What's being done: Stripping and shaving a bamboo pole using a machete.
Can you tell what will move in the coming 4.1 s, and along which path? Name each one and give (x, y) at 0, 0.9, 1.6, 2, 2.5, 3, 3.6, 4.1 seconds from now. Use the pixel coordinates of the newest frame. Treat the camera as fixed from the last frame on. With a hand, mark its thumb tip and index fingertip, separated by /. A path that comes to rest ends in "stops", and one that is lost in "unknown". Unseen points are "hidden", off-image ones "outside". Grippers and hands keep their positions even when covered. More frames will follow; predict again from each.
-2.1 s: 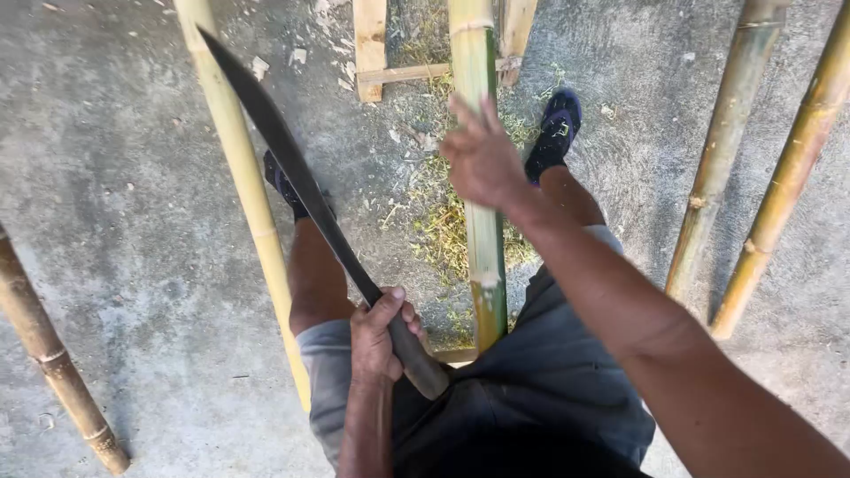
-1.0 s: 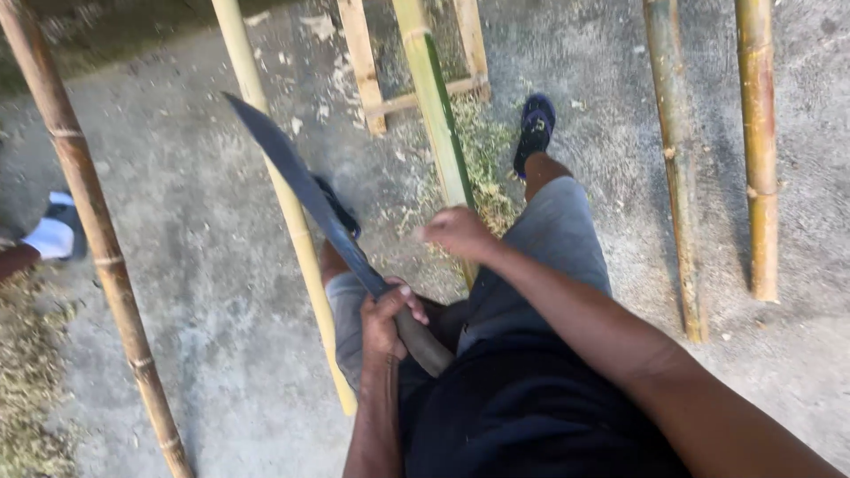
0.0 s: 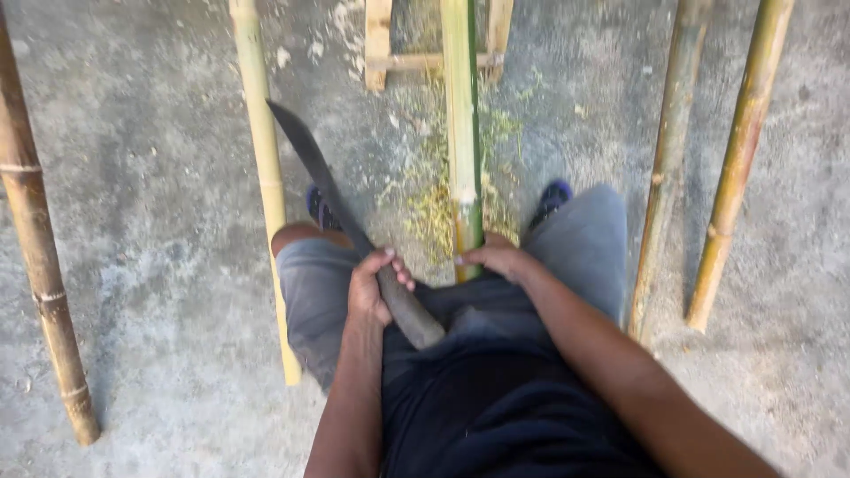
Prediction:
machete with wooden handle: (348, 223) (362, 242) (370, 222) (380, 244) (384, 250) (385, 260) (396, 259) (441, 225)
partly shaved green bamboo pole: (462, 119) (453, 92) (464, 99) (470, 112) (465, 128) stops
left hand: (388, 253)/(391, 253) (399, 283)/(400, 286) (406, 252)/(405, 254) (403, 255)/(408, 264) (396, 253)/(411, 266) (397, 267)/(411, 279) (413, 271)/(428, 282) (435, 270)/(435, 282)
right hand: (458, 260)/(461, 243) (459, 221)/(441, 215) (451, 217)/(464, 205) (454, 222)/(470, 210) (649, 265)/(648, 259) (583, 375)/(578, 374) (612, 329)/(604, 317) (584, 224)/(596, 186)

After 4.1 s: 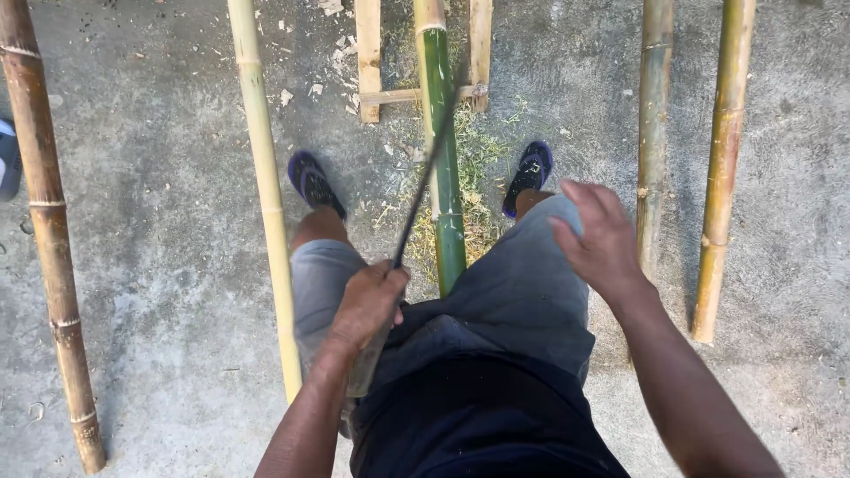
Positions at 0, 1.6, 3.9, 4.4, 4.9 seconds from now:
machete with wooden handle: (410, 223) (399, 57) (404, 60) (400, 60) (409, 87)
left hand: (404, 267)/(406, 281) (399, 59)/(378, 74) (408, 59)/(387, 64) (404, 61)/(386, 65) (409, 91)/(387, 101)
right hand: (552, 220)/(562, 182) (462, 52)/(472, 42) (463, 74)/(480, 67) (465, 72)/(484, 70) unknown

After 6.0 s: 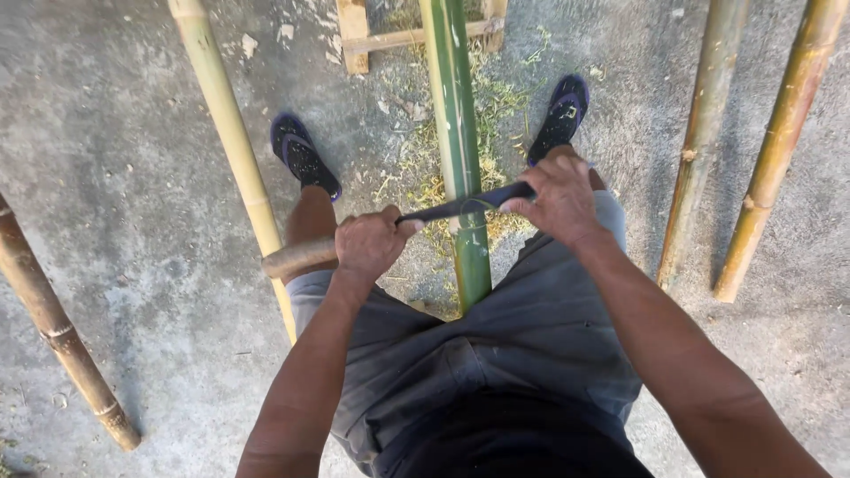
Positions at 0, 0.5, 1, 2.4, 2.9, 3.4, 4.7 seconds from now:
machete with wooden handle: (425, 215) outside (395, 27) outside outside outside (413, 93)
left hand: (422, 222)/(394, 228) (395, 7)/(360, 15) (401, 31)/(365, 47) (393, 1)/(352, 32) unknown

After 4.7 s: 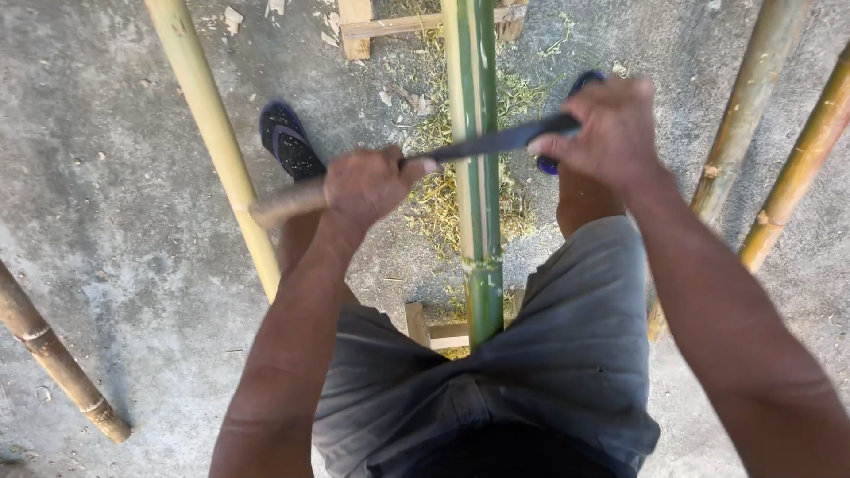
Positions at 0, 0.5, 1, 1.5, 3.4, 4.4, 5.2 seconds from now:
machete with wooden handle: (436, 155) (436, 109) (437, 65) (440, 183) (423, 52) (430, 59) (440, 195)

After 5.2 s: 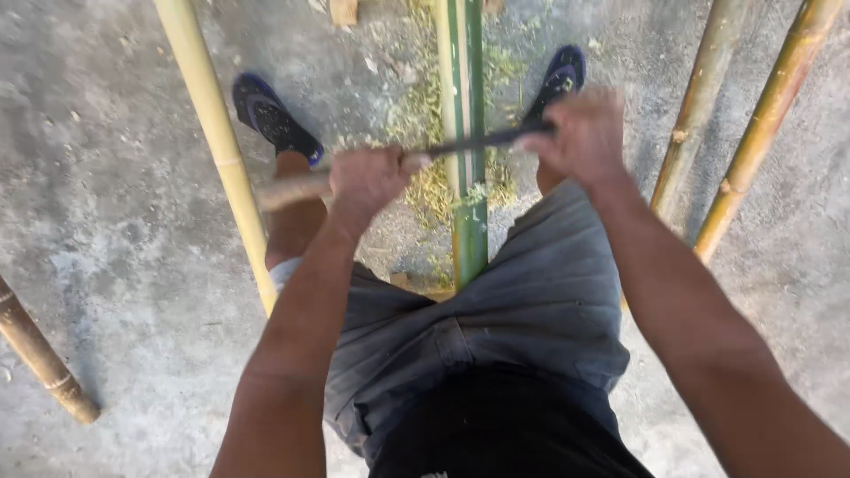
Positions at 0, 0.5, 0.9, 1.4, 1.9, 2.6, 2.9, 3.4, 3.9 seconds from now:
machete with wooden handle: (432, 151) (426, 143) (423, 152) (421, 175) (422, 147) (426, 180) (426, 160) (423, 152) (427, 174)
left hand: (425, 160)/(392, 172) (426, 154)/(390, 161) (420, 162)/(387, 169) (422, 178)/(388, 186) (423, 157)/(391, 164) (421, 184)/(390, 186) (418, 165)/(382, 178) (420, 158)/(387, 166) (424, 180)/(395, 187)
right hand: (520, 147)/(554, 130) (517, 143)/(550, 131) (510, 149)/(541, 135) (515, 169)/(538, 152) (508, 156)/(537, 141) (509, 177)/(539, 155) (505, 167)/(533, 143) (512, 155)/(534, 135) (516, 166)/(542, 149)

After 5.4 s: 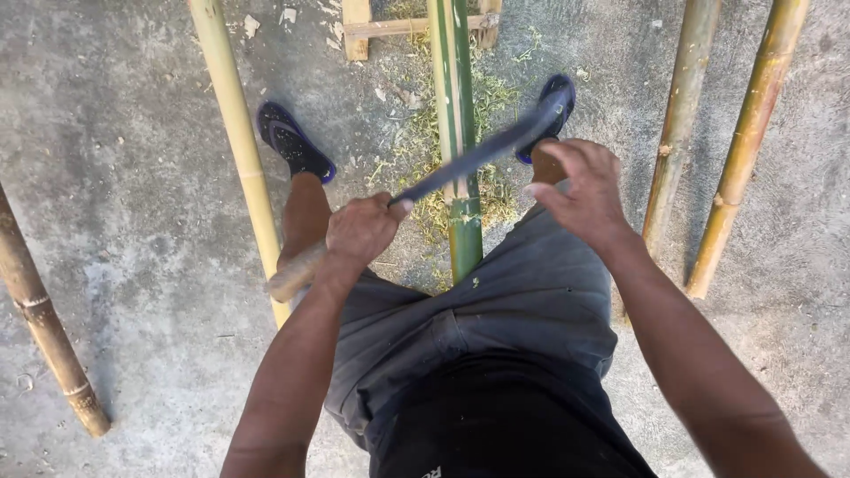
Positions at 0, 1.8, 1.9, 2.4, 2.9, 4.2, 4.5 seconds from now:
machete with wooden handle: (418, 191) (356, 320) (357, 319) (355, 315) (355, 310) (403, 211) (429, 115)
left hand: (409, 202)/(387, 212) (371, 328)/(366, 340) (371, 324)/(365, 337) (370, 322)/(365, 336) (372, 323)/(366, 332) (393, 223)/(388, 220) (388, 126)/(389, 122)
right hand: (525, 196)/(540, 153) outside unknown

